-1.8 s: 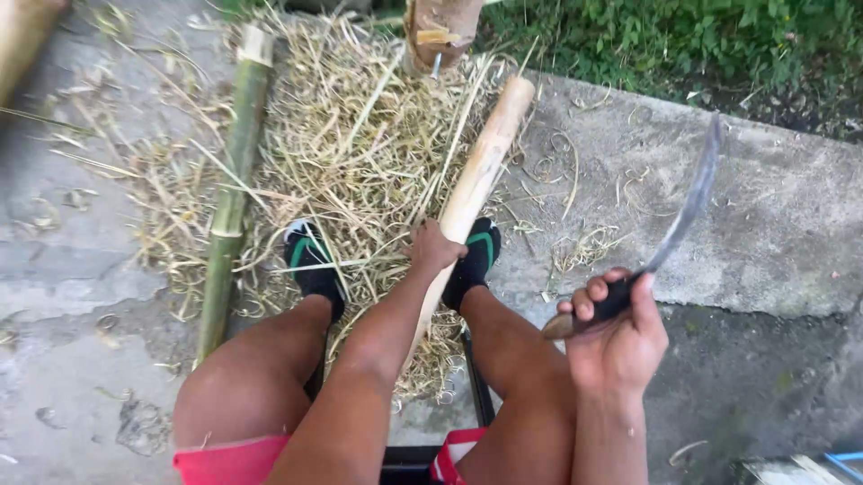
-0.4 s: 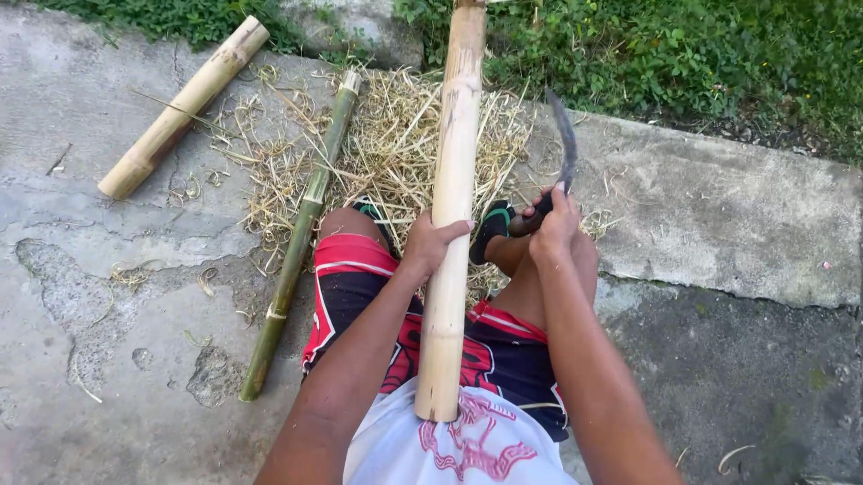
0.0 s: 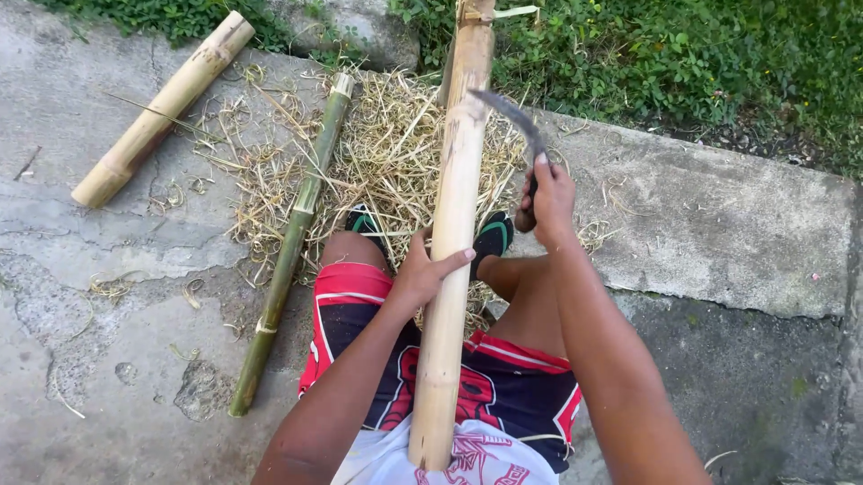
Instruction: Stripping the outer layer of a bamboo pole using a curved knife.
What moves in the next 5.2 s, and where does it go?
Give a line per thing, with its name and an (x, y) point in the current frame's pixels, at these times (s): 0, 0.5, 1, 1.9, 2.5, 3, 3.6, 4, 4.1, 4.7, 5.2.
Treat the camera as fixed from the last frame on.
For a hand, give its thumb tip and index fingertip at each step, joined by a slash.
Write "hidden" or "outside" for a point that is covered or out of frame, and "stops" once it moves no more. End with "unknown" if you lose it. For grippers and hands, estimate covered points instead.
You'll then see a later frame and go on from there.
long pale bamboo pole: (450, 251) (460, 230) (460, 230) (456, 232) (453, 233) (452, 207) stops
curved knife: (537, 148) (506, 68) (522, 31) (492, 225) (490, 221) (506, 82) (505, 53) (497, 105) (494, 129) (488, 63) (493, 36)
left hand: (468, 253)/(440, 235) (466, 38)/(455, 25) (474, 13)/(458, 20) (465, 298)/(428, 263) (480, 314)/(435, 287) (462, 65)/(451, 59) (466, 22)/(454, 37) (456, 77)/(441, 103) (450, 100)/(437, 124) (443, 42)/(438, 50) (442, 13)/(434, 22)
right hand: (542, 158)/(532, 175) (512, 70)/(512, 97) (524, 27)/(529, 53) (497, 231)/(492, 258) (498, 222)/(495, 245) (508, 89)/(509, 117) (509, 57)/(509, 82) (499, 109)/(504, 138) (496, 132)/(503, 159) (493, 67)/(498, 96) (498, 41)/(503, 68)

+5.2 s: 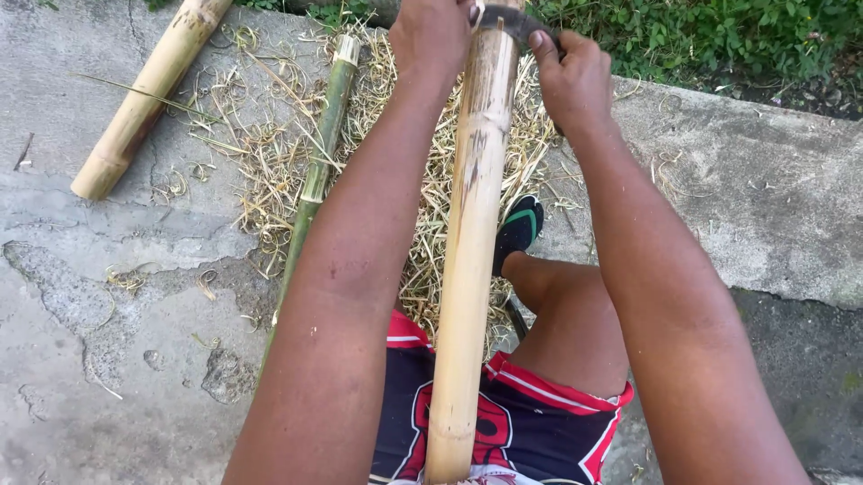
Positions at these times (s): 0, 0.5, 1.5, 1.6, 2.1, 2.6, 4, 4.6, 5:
curved knife: (530, 30) (509, 180) (528, 11) (530, 14) (523, 75) (522, 96) (503, 58) (508, 100) (485, 196)
left hand: outside/(452, 10) (451, 165)/(440, 175) outside outside (473, 43)/(453, 57) (468, 63)/(458, 78) (451, 42)/(444, 52) (451, 86)/(452, 93) (430, 178)/(429, 187)
right hand: (536, 39)/(541, 70) (516, 190)/(530, 213) (533, 16)/(536, 48) (534, 20)/(535, 50) (530, 84)/(527, 109) (530, 100)/(535, 125) (514, 66)/(527, 96) (513, 107)/(527, 121) (491, 192)/(512, 207)

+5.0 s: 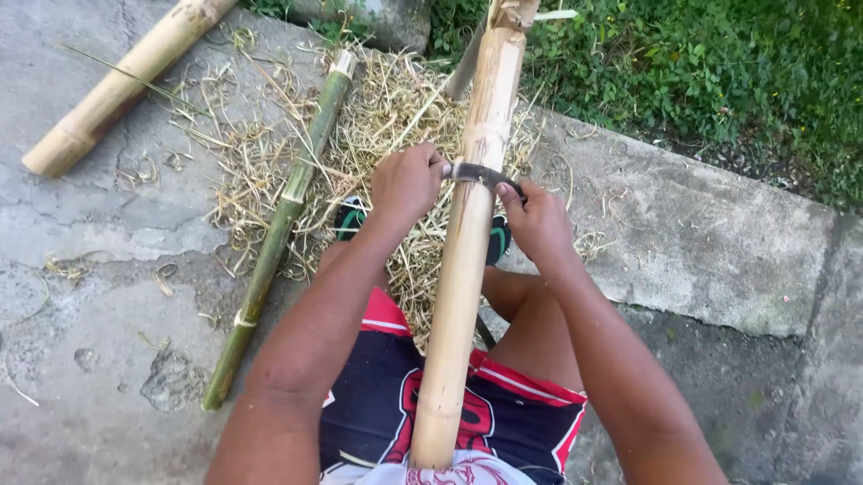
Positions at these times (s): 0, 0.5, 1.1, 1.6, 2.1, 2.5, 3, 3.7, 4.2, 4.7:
long pale bamboo pole: (462, 253) (462, 253) (462, 253) (462, 253) (472, 212) (481, 228) (486, 202) stops
curved knife: (495, 181) (517, 130) (527, 118) (481, 330) (579, 262) (580, 216) (548, 60) (556, 33) (549, 79) (530, 147)
left hand: (443, 158)/(439, 167) (468, 111)/(462, 120) (472, 108)/(466, 119) (434, 311)/(429, 315) (495, 230)/(481, 215) (508, 238)/(481, 216) (529, 23)/(513, 1) outside (510, 39)/(492, 59) (494, 112)/(480, 132)
right hand: (504, 176)/(517, 194) (529, 138)/(537, 162) (533, 137)/(542, 160) (499, 323)/(509, 331) (590, 281)/(563, 295) (586, 225)/(564, 242) (551, 69)/(543, 100) (561, 37)/(556, 65) (555, 87)/(548, 114) (538, 160)/(536, 178)

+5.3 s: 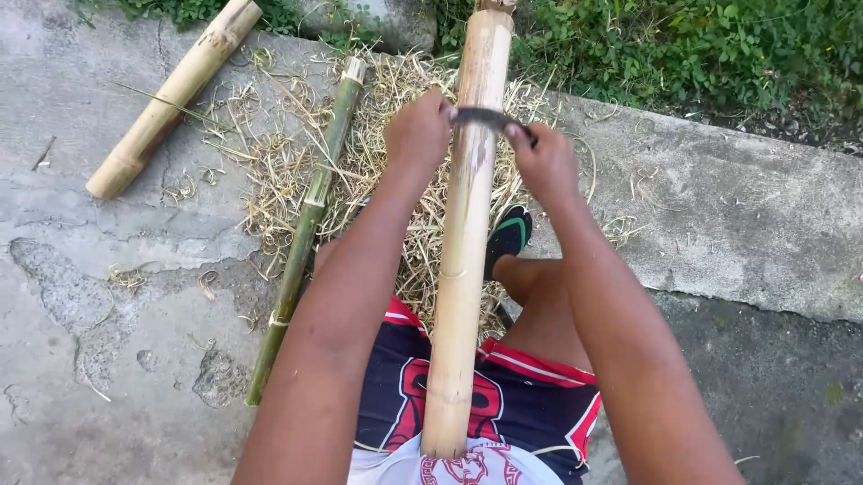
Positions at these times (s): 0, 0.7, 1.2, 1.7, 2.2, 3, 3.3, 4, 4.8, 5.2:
curved knife: (502, 121) (495, 129) (491, 138) (489, 181) (491, 189) (471, 329) (480, 289) (476, 335) (525, 289) (495, 138)
thin bamboo shaving strip: hidden hidden hidden hidden hidden (518, 338) (494, 363) (495, 270) hidden hidden
left hand: (452, 109)/(444, 117) (452, 113)/(440, 120) (449, 120)/(441, 128) (440, 171)/(434, 179) (440, 173)/(435, 179) (414, 333)/(413, 338) (412, 294)/(415, 291) (460, 315)/(453, 315) (421, 224)/(412, 198) (450, 123)/(441, 133)
right hand: (510, 133)/(517, 153) (500, 136)/(516, 158) (501, 150)/(514, 170) (497, 185)/(511, 203) (496, 196)/(517, 212) (483, 329)/(500, 337) (493, 294)/(498, 296) (482, 338)/(496, 342) (532, 303)/(529, 323) (501, 146)/(517, 167)

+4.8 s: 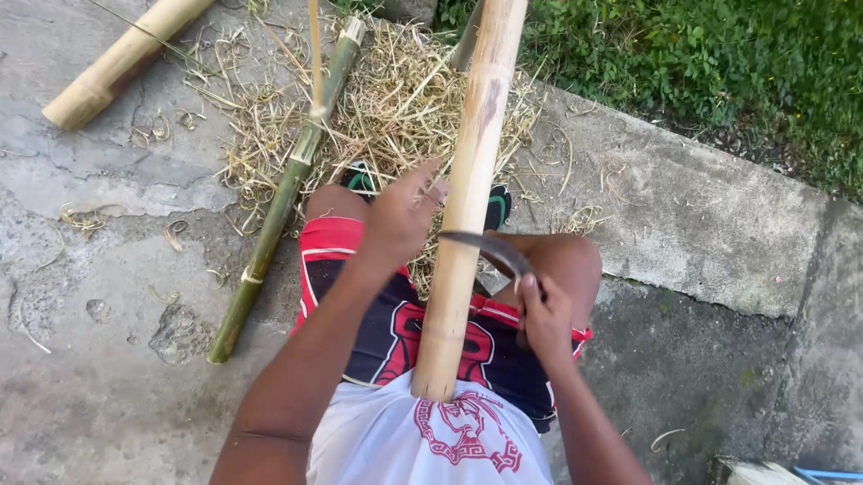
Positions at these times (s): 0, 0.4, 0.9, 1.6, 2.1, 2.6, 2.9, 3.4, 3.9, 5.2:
curved knife: (518, 264) (506, 115) (508, 69) (501, 146) (494, 199) (470, 350) (522, 273) (532, 275) (491, 277) (486, 288)
thin bamboo shaving strip: hidden hidden hidden hidden hidden hidden (389, 379) (401, 412) (220, 127) hidden
left hand: (440, 183)/(430, 158) (469, 92)/(456, 102) (473, 51)/(464, 67) (461, 125)/(456, 130) (449, 180)/(449, 183) (427, 342)/(416, 347) (415, 288)/(422, 269) (437, 331)/(445, 320) (419, 335)/(408, 333) (475, 347)/(429, 302)
right hand: (525, 277)/(518, 297) (513, 123)/(522, 147) (517, 77)/(524, 100) (504, 154)/(520, 172) (499, 206)/(515, 219) (479, 353)/(493, 359) (532, 296)/(525, 315) (544, 291)/(530, 307) (497, 292)/(496, 303) (492, 296)/(498, 312)

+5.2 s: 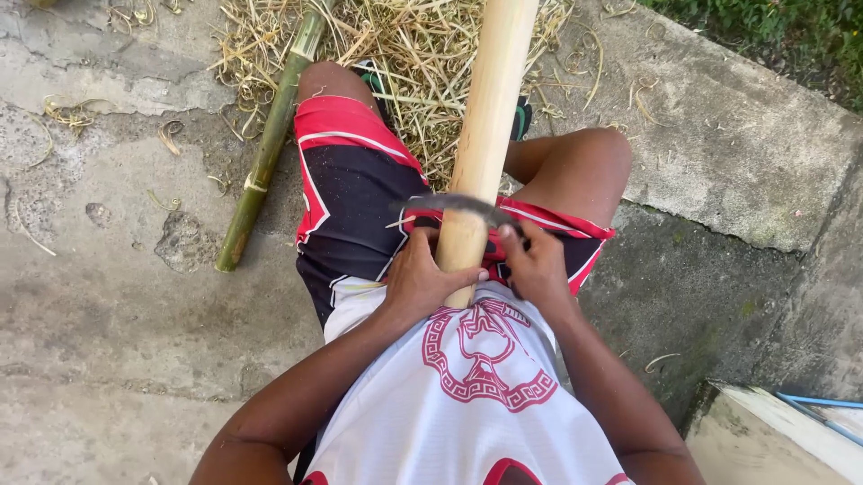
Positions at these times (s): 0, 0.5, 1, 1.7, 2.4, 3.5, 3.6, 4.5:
long pale bamboo pole: (489, 105) (488, 104) (482, 100) (482, 109) (483, 100) (469, 121) stops
curved knife: (496, 217) (502, 180) (489, 205) (486, 227) (554, 154) outside outside outside
left hand: (484, 276)/(435, 233) (432, 224)/(455, 233) (425, 223)/(454, 228) (427, 224)/(455, 232) (486, 244)/(438, 198) unknown
right hand: (503, 225)/(508, 244) (509, 194)/(510, 215) (498, 215)/(502, 228) (495, 235)/(503, 243) (562, 175)/(545, 197) outside outside outside

